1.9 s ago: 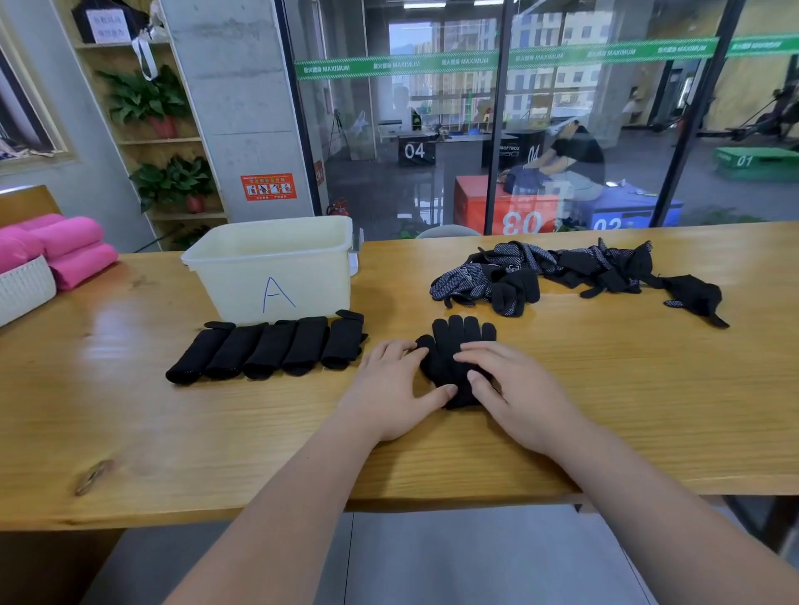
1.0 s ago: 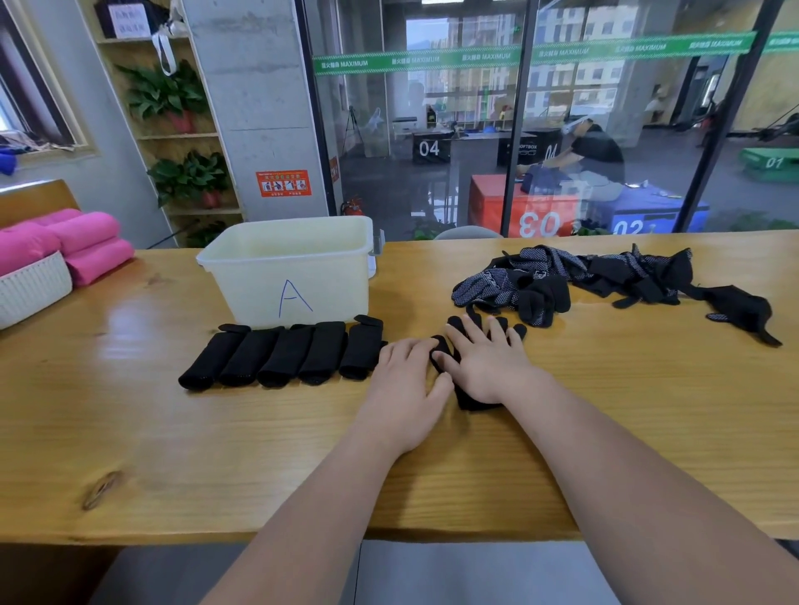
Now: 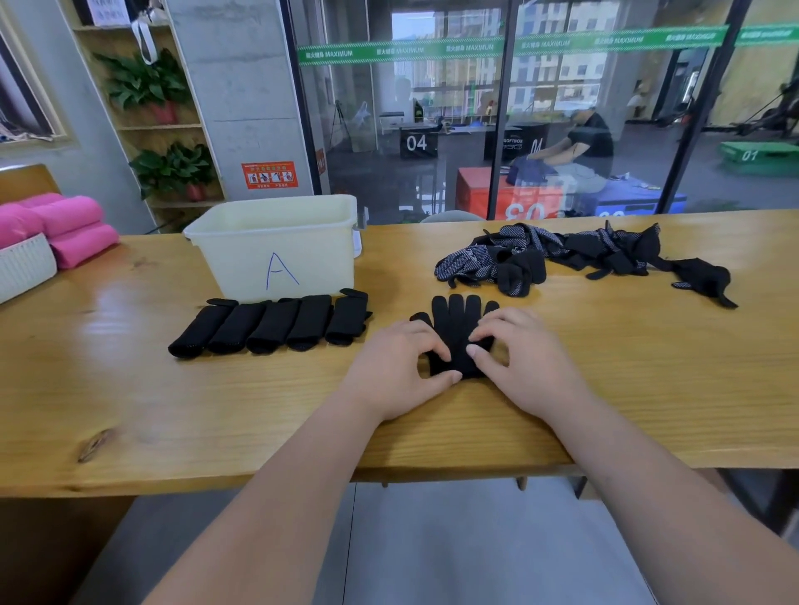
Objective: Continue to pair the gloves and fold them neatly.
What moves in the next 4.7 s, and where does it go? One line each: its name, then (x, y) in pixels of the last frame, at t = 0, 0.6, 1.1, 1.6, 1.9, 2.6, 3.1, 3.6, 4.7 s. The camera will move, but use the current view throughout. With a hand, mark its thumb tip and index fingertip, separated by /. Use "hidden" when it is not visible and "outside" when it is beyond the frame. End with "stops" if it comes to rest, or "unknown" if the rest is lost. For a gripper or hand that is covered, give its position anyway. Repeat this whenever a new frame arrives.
left hand: (460, 372)/(449, 360) (439, 352)/(438, 354) (446, 363)/(442, 346) (448, 361)/(441, 342) (444, 350)/(439, 346) (448, 354)/(443, 345) (436, 341)/(439, 331) (437, 339)/(439, 324) (432, 332)/(429, 308)
right hand: (471, 350)/(472, 340) (462, 367)/(463, 354) (472, 351)/(471, 350) (475, 346)/(473, 341) (474, 351)/(471, 336) (476, 347)/(477, 346) (475, 351)/(471, 336) (478, 344)/(478, 327) (485, 338)/(482, 320)

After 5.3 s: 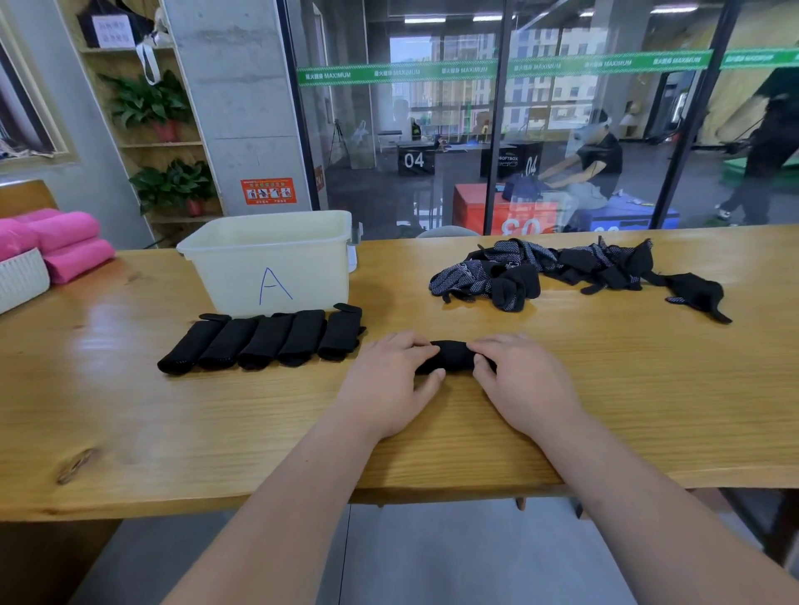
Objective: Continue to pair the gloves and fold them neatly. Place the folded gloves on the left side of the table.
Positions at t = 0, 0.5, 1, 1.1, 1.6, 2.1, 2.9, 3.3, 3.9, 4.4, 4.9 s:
pair of black gloves: (452, 355) (443, 368) (437, 368) (437, 370) (432, 371) (377, 336) (352, 329) (360, 328) stops
left hand: (441, 365)/(436, 343) (424, 355)/(423, 329) (413, 352)/(418, 335) (412, 352)/(416, 340) (371, 350)/(367, 327) (348, 347)/(336, 318) (341, 347)/(319, 320) (351, 343)/(330, 317) (439, 340)/(421, 315) (477, 326)/(458, 307) (477, 329)/(456, 313)
right hand: (480, 353)/(470, 341) (459, 368)/(454, 351) (448, 372)/(435, 337) (444, 376)/(433, 340) (436, 365)/(427, 335) (373, 331)/(380, 306) (348, 329)/(356, 304) (371, 321)/(378, 297) (476, 348)/(484, 321) (504, 321)/(513, 299) (499, 302)/(513, 283)

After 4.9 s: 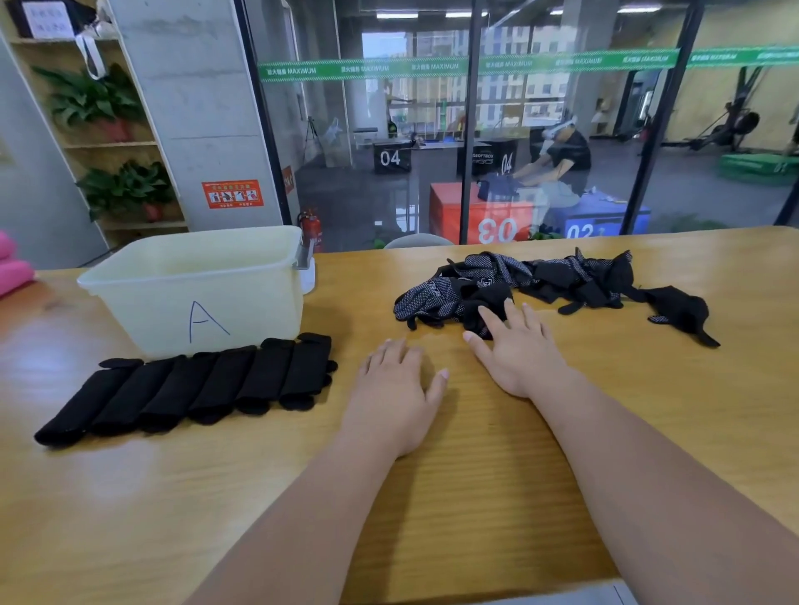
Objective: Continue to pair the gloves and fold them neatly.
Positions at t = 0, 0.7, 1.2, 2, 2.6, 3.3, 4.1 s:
black glove with dotted palm: (484, 308) (467, 336) (448, 364) (447, 341) (421, 271) (424, 363) (422, 364)
left hand: (443, 367)/(420, 345) (439, 367)/(419, 346) (432, 361)/(420, 337) (382, 347)/(392, 316) (364, 338)/(384, 314) (436, 372)/(424, 342) (440, 375)/(428, 361)
right hand: (469, 331)/(484, 305) (490, 332)/(483, 318) (468, 358)/(472, 353) (457, 287)/(477, 311) (441, 206)/(439, 217) (452, 381)/(461, 379) (489, 355)/(488, 331)

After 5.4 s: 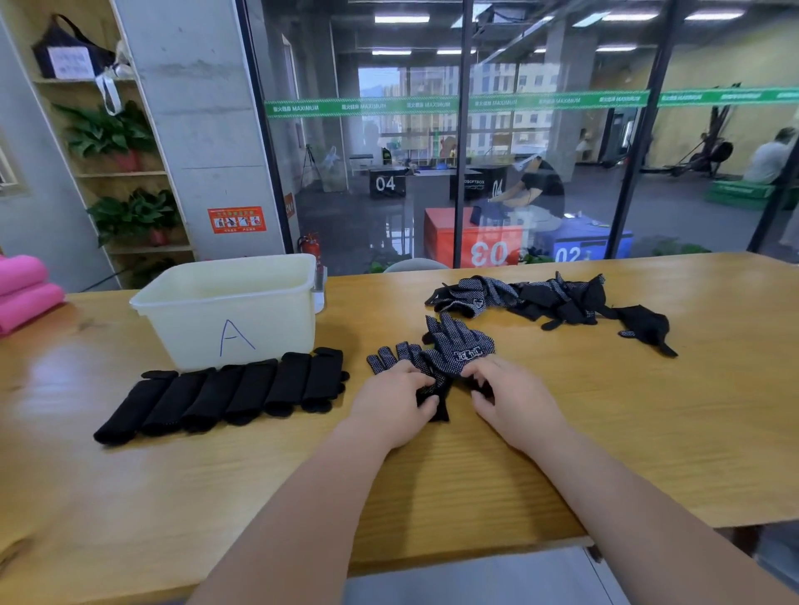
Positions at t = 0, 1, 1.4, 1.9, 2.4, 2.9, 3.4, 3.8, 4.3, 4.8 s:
black glove with dotted palm: (412, 377) (408, 386) (403, 393) (403, 396) (401, 398) (402, 401) (403, 411) stops
black glove with dotted palm: (462, 349) hidden hidden (486, 329) stops
black glove with dotted palm: hidden (482, 316) (475, 366) (473, 396) (486, 405) (495, 411) (503, 419) stops
left hand: (438, 393)/(432, 376) (421, 401)/(420, 385) (418, 405)/(416, 403) (414, 411)/(420, 398) (427, 414)/(434, 397) (443, 424)/(444, 404) (435, 399)/(418, 371) (435, 387)/(412, 359) (413, 376)/(402, 350) (418, 411)/(413, 379)
right hand: (476, 393)/(464, 373) (500, 288)/(497, 288) (478, 292)/(480, 284) (461, 410)/(466, 406) (466, 408)/(464, 383) (459, 399)/(467, 368) (462, 394)/(478, 366) (455, 384)/(472, 356) (473, 384)/(473, 362) (475, 396)/(466, 395)

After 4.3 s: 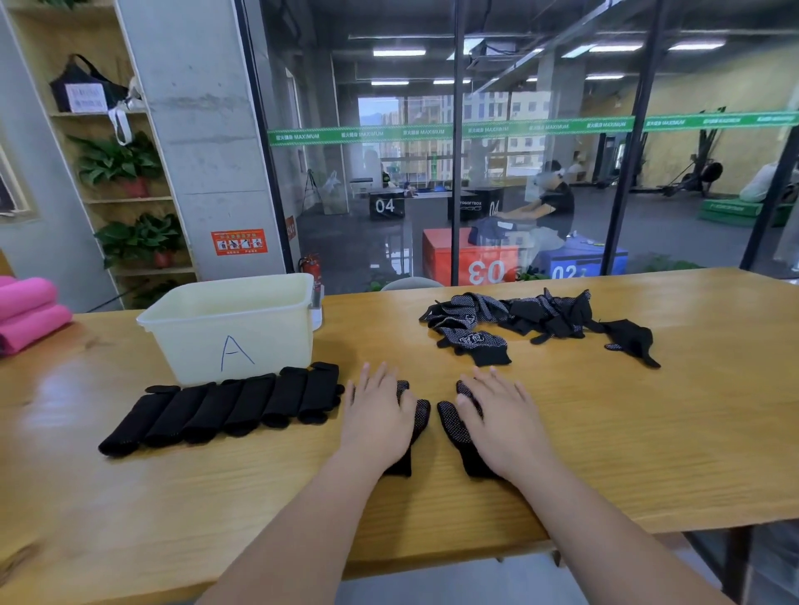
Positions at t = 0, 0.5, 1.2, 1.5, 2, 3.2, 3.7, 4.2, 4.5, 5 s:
black glove with dotted palm: (397, 424) (397, 424) (386, 414) (387, 406) (465, 421) (465, 355) (475, 398) (425, 376) (430, 386) (434, 401)
black glove with dotted palm: (476, 428) (476, 428) (476, 428) (470, 401) (428, 415) (428, 415) (428, 415) (428, 415) (428, 415) hidden
left hand: (405, 387)/(395, 363) (409, 420)/(404, 390) (416, 436)/(408, 432) (399, 413)/(400, 422) (439, 398)/(449, 401) (426, 434)/(425, 404) (432, 437)/(416, 408) (431, 438)/(409, 402) (427, 436)/(408, 400) (431, 439)/(401, 382)
right hand: (461, 394)/(463, 374) (463, 405)/(455, 405) (453, 424)/(449, 420) (449, 419)/(442, 411) (469, 403)/(478, 430) (461, 302)/(455, 295) (469, 330)/(460, 323) (443, 381)/(431, 374) (447, 400)/(441, 391) (448, 430)/(439, 420)

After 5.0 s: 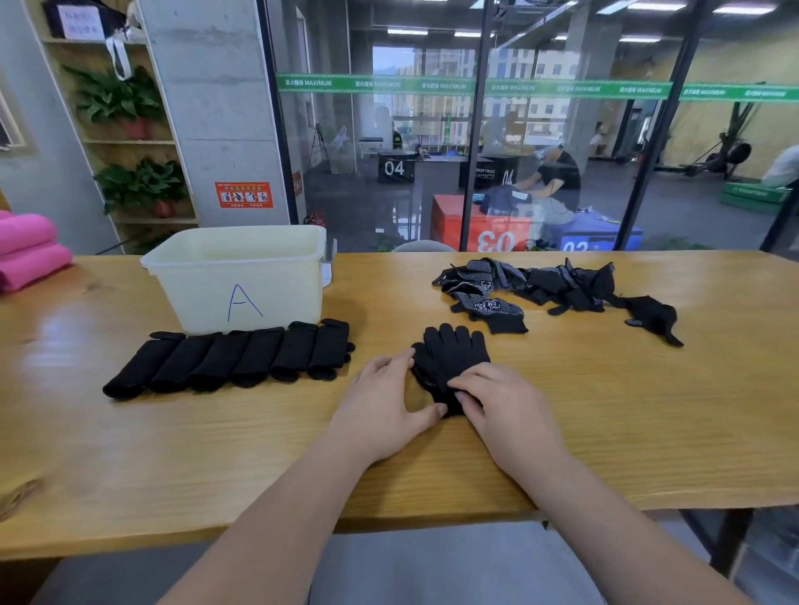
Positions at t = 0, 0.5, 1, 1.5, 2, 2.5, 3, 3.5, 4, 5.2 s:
black glove with dotted palm: (452, 364) (452, 365) (448, 366) (441, 377) (443, 379) (442, 386) (445, 383) (440, 371) (438, 365) (439, 371)
left hand: (445, 403)/(416, 344) (445, 401)/(425, 350) (442, 394)/(421, 362) (436, 393)/(414, 358) (406, 370)/(404, 346) (423, 382)/(410, 352) (424, 385)/(420, 355) (425, 388)/(425, 382) stops
right hand: (462, 395)/(454, 384) (459, 402)/(451, 393) (454, 379)/(445, 370) (420, 354)/(435, 330) (403, 361)/(423, 331) (449, 372)/(454, 341) (454, 392)/(452, 385) (445, 411)/(448, 397) (455, 392)/(455, 389) (457, 388)/(461, 386)

